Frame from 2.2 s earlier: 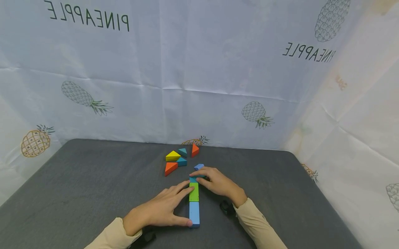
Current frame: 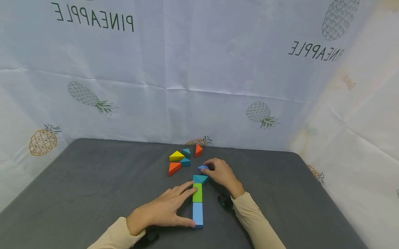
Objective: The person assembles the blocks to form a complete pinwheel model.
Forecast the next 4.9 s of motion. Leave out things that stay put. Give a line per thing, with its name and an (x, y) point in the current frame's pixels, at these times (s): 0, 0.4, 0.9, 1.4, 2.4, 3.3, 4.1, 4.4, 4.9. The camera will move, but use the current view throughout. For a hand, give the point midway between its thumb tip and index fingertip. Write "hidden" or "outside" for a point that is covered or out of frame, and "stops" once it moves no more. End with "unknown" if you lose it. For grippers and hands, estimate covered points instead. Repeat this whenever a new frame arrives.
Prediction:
right hand: (202, 170) (203, 171) (204, 172) (205, 172) (209, 173) (207, 174) (202, 173) (201, 173) (197, 176)

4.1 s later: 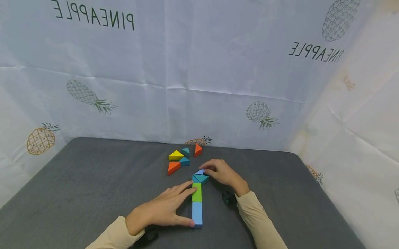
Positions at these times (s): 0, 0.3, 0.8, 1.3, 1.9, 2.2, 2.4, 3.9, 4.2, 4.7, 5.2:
right hand: (202, 172) (200, 173) (197, 176) (196, 176) (197, 176) (196, 176) (197, 174) (199, 159) (198, 156) (197, 153) (194, 152)

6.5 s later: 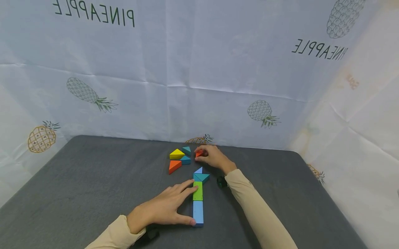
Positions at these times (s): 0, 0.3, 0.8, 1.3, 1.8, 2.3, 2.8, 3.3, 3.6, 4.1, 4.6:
orange triangular block: (199, 154) (199, 155) (198, 158) (198, 160) (197, 162) (197, 165) stops
right hand: (194, 158) (194, 159) (194, 161) (194, 163) (194, 158) (194, 161) (194, 163) (193, 164) (193, 166) (194, 164) (197, 166)

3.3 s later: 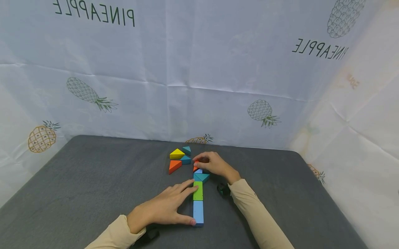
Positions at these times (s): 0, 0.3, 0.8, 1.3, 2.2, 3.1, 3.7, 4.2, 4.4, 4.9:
right hand: (193, 164) (193, 165) (194, 164) (197, 165) (197, 167) (197, 168) (197, 173) stops

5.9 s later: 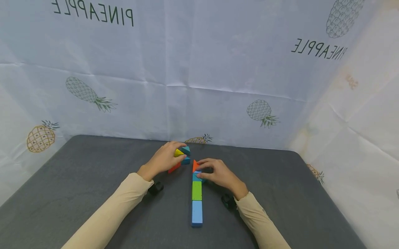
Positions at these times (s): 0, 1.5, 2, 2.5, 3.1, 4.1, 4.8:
small teal triangular block: (186, 149) (187, 151) (189, 154) (190, 154) (189, 150) (187, 156) (187, 167)
left hand: (185, 152) (189, 152) (189, 154) (189, 153) (189, 148) (187, 155) (186, 169)

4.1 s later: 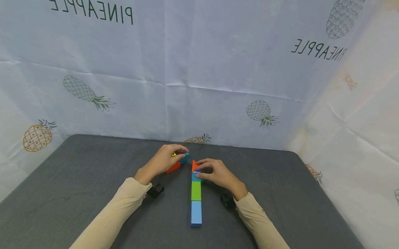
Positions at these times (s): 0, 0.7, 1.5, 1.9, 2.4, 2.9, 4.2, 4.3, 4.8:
small teal triangular block: (186, 156) (186, 167) (186, 175) (188, 174) (189, 171) stops
left hand: (186, 156) (185, 169) (185, 175) (186, 175) (189, 174) (189, 172) (187, 171) (187, 170) (181, 163)

